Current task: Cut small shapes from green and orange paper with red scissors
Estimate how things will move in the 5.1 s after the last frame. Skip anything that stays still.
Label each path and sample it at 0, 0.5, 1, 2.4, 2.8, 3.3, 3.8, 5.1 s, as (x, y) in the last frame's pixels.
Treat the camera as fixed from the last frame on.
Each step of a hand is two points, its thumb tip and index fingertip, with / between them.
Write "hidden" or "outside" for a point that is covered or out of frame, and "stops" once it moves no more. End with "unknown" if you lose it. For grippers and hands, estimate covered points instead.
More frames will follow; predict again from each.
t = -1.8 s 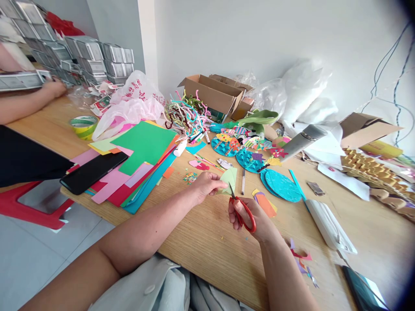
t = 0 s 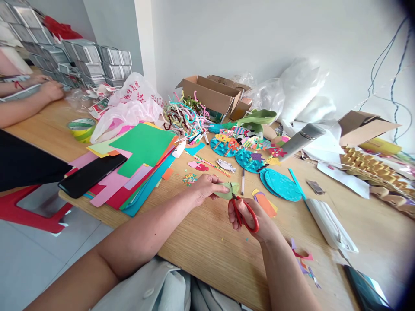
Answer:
right hand: (235, 199)/(230, 215) (235, 201)/(230, 216) (235, 201)/(230, 216) (233, 205)/(232, 217) (231, 205)/(233, 217) (229, 209)/(234, 218) (229, 206)/(234, 217) (229, 204)/(233, 216)

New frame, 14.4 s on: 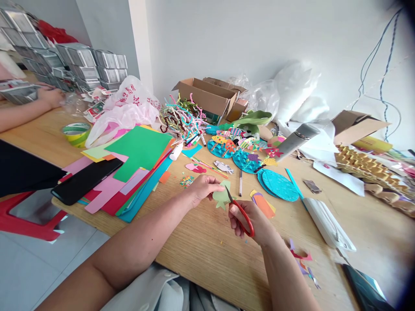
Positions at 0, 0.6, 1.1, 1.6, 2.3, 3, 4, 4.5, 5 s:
light green paper shape: (221, 195) (221, 197) (221, 197) (220, 198) (220, 200) (218, 199) (214, 198) stops

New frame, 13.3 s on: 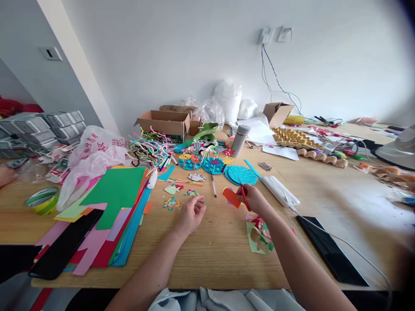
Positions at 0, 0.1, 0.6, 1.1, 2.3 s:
red scissors: (244, 198) (239, 199) (219, 199) (219, 202) (208, 217)
orange paper piece: (232, 197) (224, 204) (199, 200) (194, 194) (188, 193)
left hand: (204, 207)/(205, 198) (207, 207)/(204, 195) (200, 202)/(200, 200) (197, 198)/(197, 196) (194, 197)/(194, 197)
right hand: (238, 196)/(237, 195) (231, 202)/(230, 199) (205, 200)/(210, 195) (209, 194)/(208, 199) (194, 210)/(197, 221)

